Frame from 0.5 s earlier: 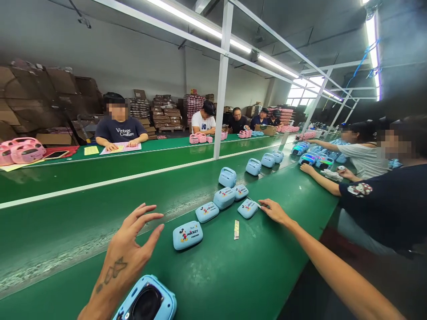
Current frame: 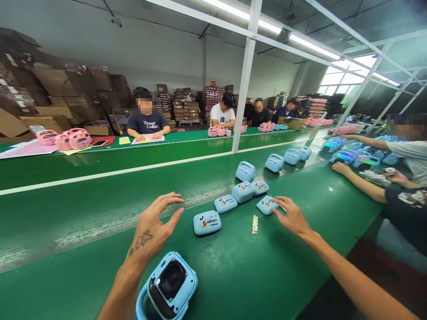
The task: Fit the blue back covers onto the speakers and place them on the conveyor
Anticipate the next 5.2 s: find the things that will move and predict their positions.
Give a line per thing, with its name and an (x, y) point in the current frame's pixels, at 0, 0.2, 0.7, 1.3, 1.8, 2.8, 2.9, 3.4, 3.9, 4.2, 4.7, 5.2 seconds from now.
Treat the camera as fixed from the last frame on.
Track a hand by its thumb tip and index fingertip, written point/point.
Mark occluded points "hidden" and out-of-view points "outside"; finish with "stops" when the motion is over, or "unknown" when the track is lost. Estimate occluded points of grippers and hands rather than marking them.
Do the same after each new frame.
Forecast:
blue speaker with handle: (169, 285) (169, 285) (169, 285) (160, 262) (153, 244) (145, 246) (147, 244) (153, 248) (154, 253) (156, 255) (163, 247) (164, 244)
blue Mickey back cover: (207, 221) (207, 221) (207, 221) (204, 224) (202, 223) (201, 220) (199, 214) (175, 237) (176, 244) (173, 249) (165, 250) (160, 255)
left hand: (182, 209)/(183, 204) (175, 225)/(173, 215) outside/(139, 285) (146, 286)/(136, 254) (123, 238)/(150, 217) (122, 245)/(140, 227) (140, 241)/(144, 226) (165, 245)/(157, 225) (162, 244)/(166, 228) (170, 246)/(171, 231) (156, 251)/(173, 231) (145, 257)/(170, 227)
right hand: (271, 210)/(267, 203) (246, 238)/(237, 227) (212, 238)/(203, 220) (214, 235)/(199, 217) (211, 233)/(194, 215) (211, 229)/(194, 211) (205, 226)/(193, 205) (178, 251)/(172, 222) (180, 269)/(169, 229) (180, 279)/(170, 230) (187, 267)/(176, 212) (186, 256)/(176, 213)

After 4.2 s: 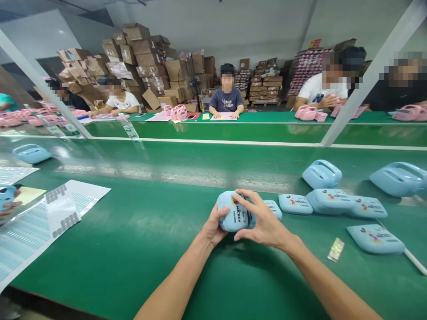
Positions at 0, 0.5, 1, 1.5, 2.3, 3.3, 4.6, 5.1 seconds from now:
blue speaker with handle: (229, 211) (236, 210) (235, 210) (242, 218) (228, 211) (228, 213) (233, 199) (229, 183)
blue Mickey back cover: (234, 212) (231, 209) (228, 210) (236, 220) (237, 214) (237, 215) (232, 210) (235, 189)
left hand: (230, 208)/(231, 196) (220, 205)/(233, 197) (213, 205)/(232, 193) (225, 224)/(230, 193) (236, 212)/(226, 193) (236, 208)/(228, 197) (221, 200)/(225, 197) (227, 189)/(216, 180)
right hand: (234, 237)/(232, 195) (243, 233)/(242, 183) (244, 224)/(242, 183) (239, 210)/(237, 197) (234, 240)/(232, 197) (231, 246)/(229, 197) (235, 213)/(239, 191) (275, 176)/(277, 162)

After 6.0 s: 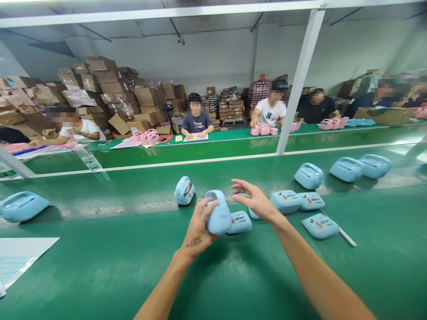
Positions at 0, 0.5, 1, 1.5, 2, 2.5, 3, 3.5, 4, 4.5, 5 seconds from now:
blue speaker with handle: (218, 213) (192, 215) (205, 225) (203, 232) (207, 229) (207, 231) (204, 233) (205, 235) (205, 216) (209, 221) (215, 217)
blue Mickey back cover: (240, 221) (232, 208) (218, 221) (215, 231) (200, 232) (214, 233) (215, 232) (215, 234) (203, 222) (209, 234) (216, 226)
left hand: (223, 229)/(217, 202) (187, 213)/(186, 208) (209, 226)/(202, 207) (206, 228)/(206, 211) (190, 229)/(208, 212) (209, 228)/(207, 212) (212, 228)/(206, 213) (213, 225)/(207, 216) (197, 224)/(195, 209) (203, 226)/(203, 214) (210, 224)/(202, 209)
right hand: (231, 202)/(227, 185) (231, 220)/(227, 200) (210, 235)/(211, 208) (211, 257)/(206, 215) (223, 233)/(219, 200) (213, 265)/(207, 217) (215, 260)/(208, 218) (211, 266)/(207, 218) (217, 222)/(215, 207) (214, 230)/(215, 208) (224, 198)/(223, 203)

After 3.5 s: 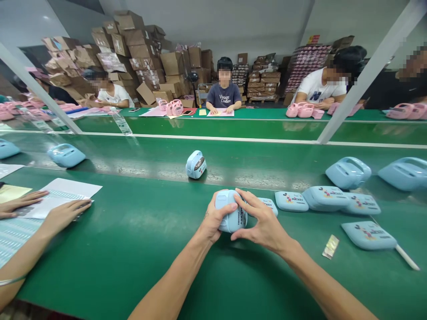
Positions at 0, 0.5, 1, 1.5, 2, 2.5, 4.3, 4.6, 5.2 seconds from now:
blue speaker with handle: (228, 211) (232, 192) (236, 197) (245, 194) (266, 156) (238, 161) stops
blue speaker with handle: (348, 173) (348, 173) (348, 173) (348, 173) (348, 173) (342, 163) (206, 215) (218, 204) (228, 208)
blue Mickey back cover: (238, 212) (229, 197) (237, 210) (246, 203) (262, 160) (234, 165) stops
blue Mickey back cover: (269, 206) (269, 206) (269, 206) (269, 206) (269, 206) (269, 206) (259, 205) (244, 202) (240, 207)
left hand: (237, 203)/(229, 192) (221, 199)/(217, 183) (228, 202)/(225, 189) (233, 201)/(224, 184) (226, 194)/(220, 189) (229, 198)/(225, 191) (208, 201)/(217, 194) (225, 202)/(217, 186) (230, 203)/(225, 188)
right hand: (230, 239)/(231, 194) (243, 201)/(239, 186) (239, 208)/(239, 186) (252, 177)/(247, 183) (264, 149)/(267, 148) (333, 149)/(337, 147) (260, 207)/(250, 194) (245, 206)/(239, 185) (232, 215)/(235, 189)

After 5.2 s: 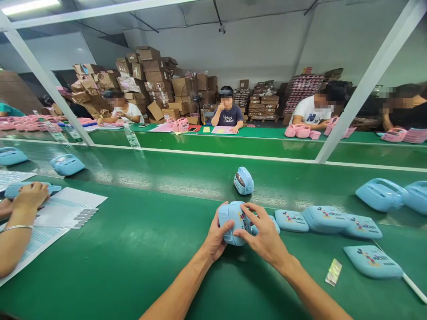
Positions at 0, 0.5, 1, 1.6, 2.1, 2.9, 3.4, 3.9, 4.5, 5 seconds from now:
blue speaker with handle: (230, 223) (231, 225) (239, 224) (234, 226) (231, 228) (236, 211) (238, 216) (239, 216) stops
blue Mickey back cover: (241, 223) (241, 226) (231, 224) (240, 230) (242, 230) (231, 215) (236, 229) (237, 228) (242, 226) (241, 228)
left hand: (232, 220)/(227, 204) (234, 223)/(232, 208) (221, 220)/(235, 211) (234, 226)/(234, 210) (237, 226)/(231, 208) (223, 218)/(217, 199) (232, 219)/(228, 205) (228, 216)/(231, 210) (242, 225)/(227, 201) (240, 223)/(229, 201)
right hand: (234, 233)/(237, 205) (235, 254)/(235, 209) (248, 241)/(245, 200) (238, 256)/(236, 213) (240, 254)/(234, 216) (243, 219)/(236, 207) (242, 225)/(241, 207) (237, 225)/(241, 207) (250, 219)/(241, 202) (246, 227)/(244, 206)

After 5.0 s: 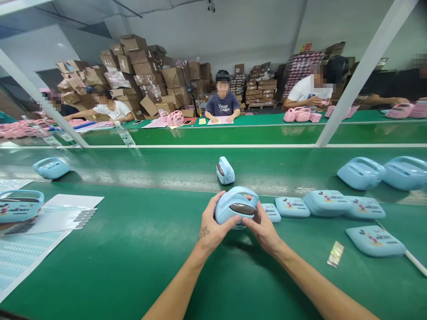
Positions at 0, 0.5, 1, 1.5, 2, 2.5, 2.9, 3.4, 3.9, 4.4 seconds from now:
blue speaker with handle: (236, 206) (230, 223) (228, 221) (228, 220) (229, 210) (245, 173) (251, 169) stops
blue speaker with handle: (361, 173) (361, 173) (361, 173) (361, 173) (361, 173) (361, 173) (361, 173) (338, 164) (317, 229) (218, 201)
blue Mickey back cover: (237, 220) (230, 235) (228, 234) (229, 231) (229, 221) (242, 178) (248, 173) stops
blue Mickey back cover: (270, 212) (270, 212) (270, 212) (270, 212) (270, 212) (270, 212) (270, 212) (270, 212) (263, 207) (259, 204)
left hand: (237, 215)/(225, 193) (209, 201)/(226, 209) (209, 201)/(226, 208) (208, 202)/(224, 206) (205, 200)/(212, 193) (219, 201)/(217, 193) (225, 205)/(221, 197) (225, 206)/(223, 200) (259, 229)/(271, 210) (199, 192)/(208, 187)
right hand: (243, 218)/(242, 197) (226, 235)/(235, 210) (237, 207)/(229, 209) (250, 203)/(233, 203) (229, 218)/(234, 201) (243, 177)/(252, 171) (267, 167)/(271, 159) (343, 160)/(335, 153) (258, 186)/(248, 179) (261, 218)/(251, 200)

